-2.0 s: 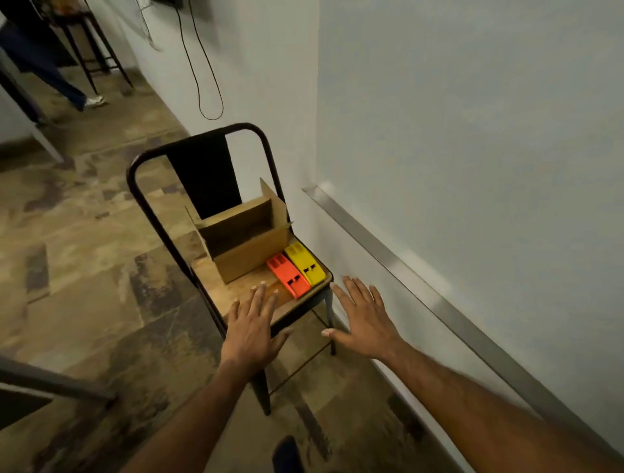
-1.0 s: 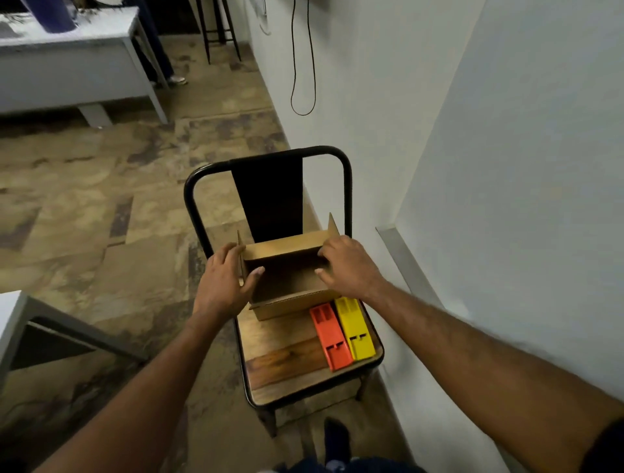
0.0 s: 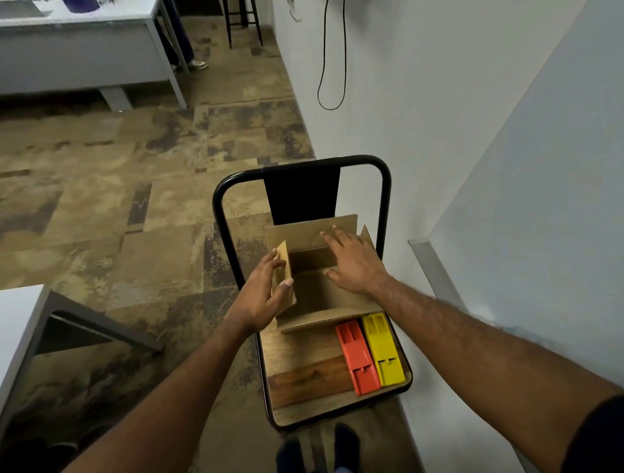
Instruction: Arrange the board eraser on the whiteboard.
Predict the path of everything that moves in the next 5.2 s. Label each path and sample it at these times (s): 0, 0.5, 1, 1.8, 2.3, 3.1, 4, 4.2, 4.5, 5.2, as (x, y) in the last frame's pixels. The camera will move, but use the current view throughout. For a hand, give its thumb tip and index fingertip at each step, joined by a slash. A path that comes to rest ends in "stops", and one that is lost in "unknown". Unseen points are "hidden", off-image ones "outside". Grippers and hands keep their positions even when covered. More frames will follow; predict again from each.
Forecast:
brown cardboard box: (317, 275) (324, 278) (320, 280) (318, 288) stops
red board eraser: (358, 357) (358, 357) (358, 357) (358, 357) (358, 357) (358, 357) (357, 346) (358, 343) (357, 342) (366, 352)
yellow board eraser: (383, 349) (383, 349) (383, 349) (383, 349) (383, 349) (383, 349) (382, 343) (381, 341) (382, 339) (398, 349)
left hand: (291, 279)/(283, 258) (305, 296)/(293, 249) (304, 301)/(287, 251) (310, 302)/(297, 260) (318, 308)/(300, 264) (321, 315)/(312, 281) (370, 353)/(339, 336) (371, 347)/(337, 332) (370, 347)/(335, 331) (385, 366)/(351, 339)
right hand: (323, 268)/(324, 229) (356, 257)/(371, 238) (336, 305)/(341, 274) (337, 287)/(338, 240) (329, 305)/(336, 258) (354, 301)/(365, 267) (377, 357)/(391, 328) (374, 354)/(390, 326) (376, 354)/(392, 324) (391, 369)/(402, 334)

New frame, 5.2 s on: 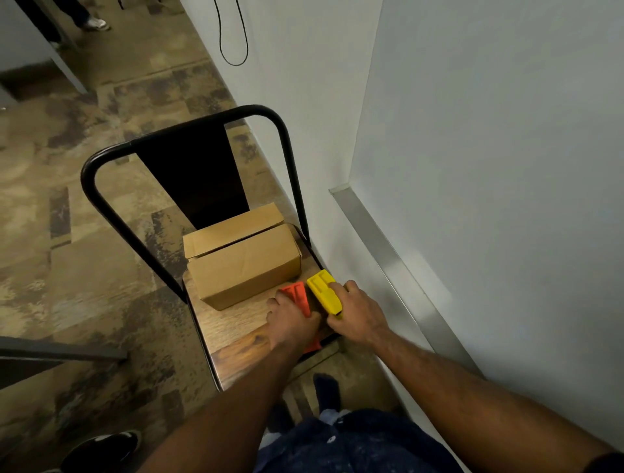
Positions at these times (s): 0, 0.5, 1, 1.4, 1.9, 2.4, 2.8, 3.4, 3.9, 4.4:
red board eraser: (300, 306) (329, 332) (401, 429) outside outside outside outside outside outside outside
yellow board eraser: (328, 295) (374, 333) (457, 462) outside outside outside outside outside stops
left hand: (317, 314)/(283, 298) (344, 340)/(314, 309) (405, 440)/(394, 379) outside outside outside outside outside outside outside
right hand: (324, 315)/(331, 281) (366, 355)/(380, 319) outside/(470, 445) outside outside outside outside outside outside outside

